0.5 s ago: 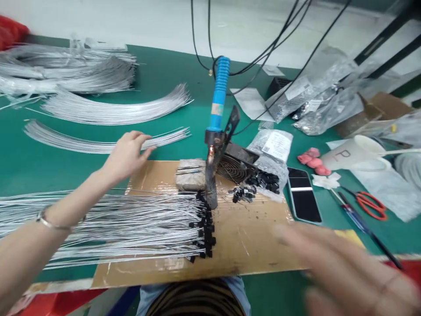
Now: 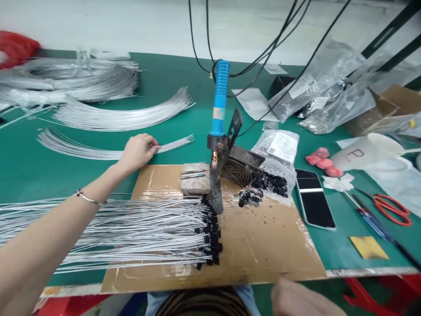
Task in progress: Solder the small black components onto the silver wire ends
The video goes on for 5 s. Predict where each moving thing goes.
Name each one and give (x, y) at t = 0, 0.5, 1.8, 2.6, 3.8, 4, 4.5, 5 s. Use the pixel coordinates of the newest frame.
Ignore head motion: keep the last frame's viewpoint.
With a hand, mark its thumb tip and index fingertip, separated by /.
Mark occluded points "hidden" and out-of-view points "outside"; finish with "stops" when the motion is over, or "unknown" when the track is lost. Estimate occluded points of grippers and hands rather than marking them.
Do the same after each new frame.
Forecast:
thin solder wire: hidden hidden (251, 272) (245, 248) (235, 224) (241, 235) (240, 234) (241, 230)
silver wire leads: hidden (145, 142) (104, 202) (150, 227) (182, 224) (183, 226) stops
left hand: (161, 148)/(159, 140) (157, 140)/(156, 137) (174, 231)/(164, 250) (206, 234)/(204, 246) (203, 219)/(200, 229) (205, 222)/(204, 233) (204, 224)/(203, 235) (205, 225)/(205, 236)

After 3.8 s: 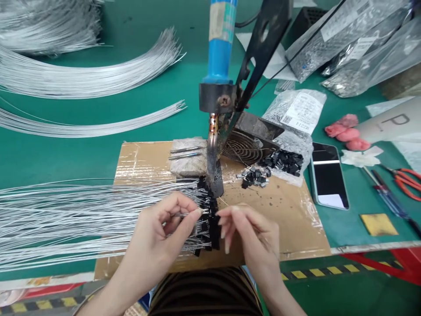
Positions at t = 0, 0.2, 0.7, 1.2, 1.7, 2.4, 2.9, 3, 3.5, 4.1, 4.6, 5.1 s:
thin solder wire: (238, 214) (246, 227) (244, 227) (247, 223) (246, 224) (246, 223) (246, 226) stops
left hand: (199, 209)/(196, 219) (201, 212)/(200, 223) (199, 214)/(200, 225) (201, 216)/(202, 227) (201, 215)/(201, 227) (198, 214)/(200, 225) (201, 216)/(201, 232) (201, 217)/(200, 232) (199, 213)/(199, 224) (198, 215)/(200, 225) stops
right hand: (236, 209)/(219, 217) (212, 215)/(204, 214) (211, 215)/(206, 214) (214, 215)/(209, 219) (214, 216)/(207, 220) (214, 215)/(208, 216) (214, 215)/(210, 222) (215, 215)/(211, 222) (215, 216)/(208, 215) (214, 216)/(209, 218) (213, 217)/(212, 226) (216, 213)/(211, 219)

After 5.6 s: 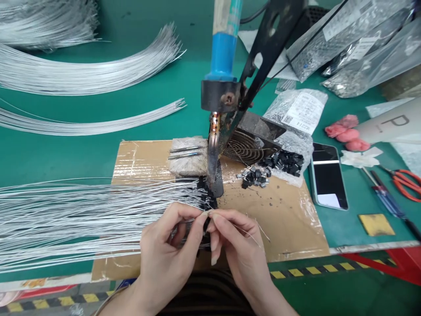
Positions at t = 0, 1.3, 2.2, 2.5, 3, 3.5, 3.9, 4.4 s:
thin solder wire: (247, 231) (300, 237) (306, 240) (311, 234) (256, 228) (255, 230) (258, 238) (247, 236)
silver wire leads: (176, 222) (174, 220) (173, 219) (174, 217) (176, 216) (176, 215) (176, 213) (178, 204)
small black component: hidden (261, 194) (269, 196) (262, 198) (211, 211) (209, 210) (208, 206) (207, 196)
left hand: (199, 216)/(201, 222) (196, 214)/(199, 219) (196, 211)/(198, 218) (197, 210)/(197, 219) (204, 213)/(207, 222) (203, 214)/(207, 222) (202, 209)/(205, 217) (203, 198)/(204, 206)
right hand: (216, 216)/(208, 218) (266, 192)/(266, 192) (273, 193)/(271, 193) (266, 195)/(266, 192) (217, 207)/(213, 208) (216, 209)/(211, 208) (239, 206)/(227, 190) (228, 211)/(231, 224)

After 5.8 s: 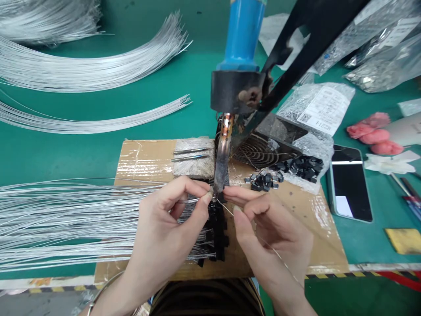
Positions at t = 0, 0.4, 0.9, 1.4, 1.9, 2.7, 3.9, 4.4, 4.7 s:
thin solder wire: (266, 244) (266, 245) (265, 247) (265, 248) (264, 248) (263, 248) (260, 253) stops
right hand: (234, 213)/(242, 230) (233, 213)/(242, 231) (234, 213)/(240, 230) (232, 214)/(239, 232) (232, 212)/(239, 229) (231, 212)/(236, 227) (229, 214)/(232, 229) stops

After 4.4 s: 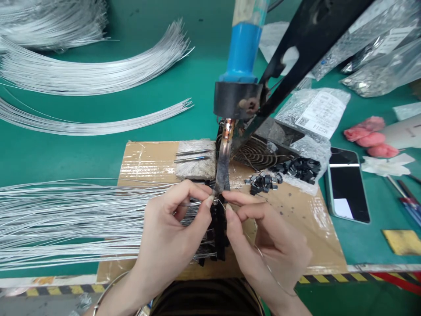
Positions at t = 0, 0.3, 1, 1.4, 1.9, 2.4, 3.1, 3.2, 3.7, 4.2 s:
thin solder wire: (259, 251) (259, 251) (258, 251) (258, 251) (258, 251) (257, 250) (256, 250) (256, 250) (265, 234) (326, 211)
small black component: (216, 201) (216, 201) (216, 201) (216, 201) (216, 202) (216, 202) (216, 201) (216, 201) (199, 198) hidden
left hand: (209, 198)/(213, 207) (208, 200)/(211, 209) (207, 200)/(211, 209) (208, 200)/(211, 210) (205, 201)/(210, 211) (207, 201)/(212, 211) (207, 201)/(212, 209) (207, 201)/(212, 209) (195, 203)/(199, 210) (145, 165)/(147, 163)
right hand: (230, 215)/(232, 226) (229, 215)/(231, 225) (229, 214)/(231, 223) (229, 213)/(230, 221) (228, 211)/(229, 219) (227, 212)/(229, 219) (227, 210)/(227, 216) (227, 210)/(228, 217) (278, 195)/(271, 201) (344, 198)/(307, 201)

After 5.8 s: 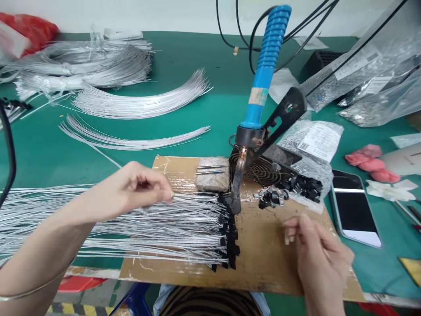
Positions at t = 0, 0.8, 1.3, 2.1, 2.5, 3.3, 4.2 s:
thin solder wire: (297, 219) (263, 250) (257, 248) (265, 248) (265, 248) (266, 247) (269, 247)
silver wire leads: (115, 163) (118, 189) (133, 199) (192, 221) stops
left hand: (173, 191)/(166, 206) (191, 226)/(179, 244) (219, 232)/(221, 245) (221, 221)/(218, 234) stops
right hand: (299, 216)/(286, 225) (223, 232)/(229, 248) (229, 235)/(230, 248) (233, 226)/(225, 221) (232, 226)/(224, 221) (233, 228)/(226, 227) (235, 222)/(227, 227)

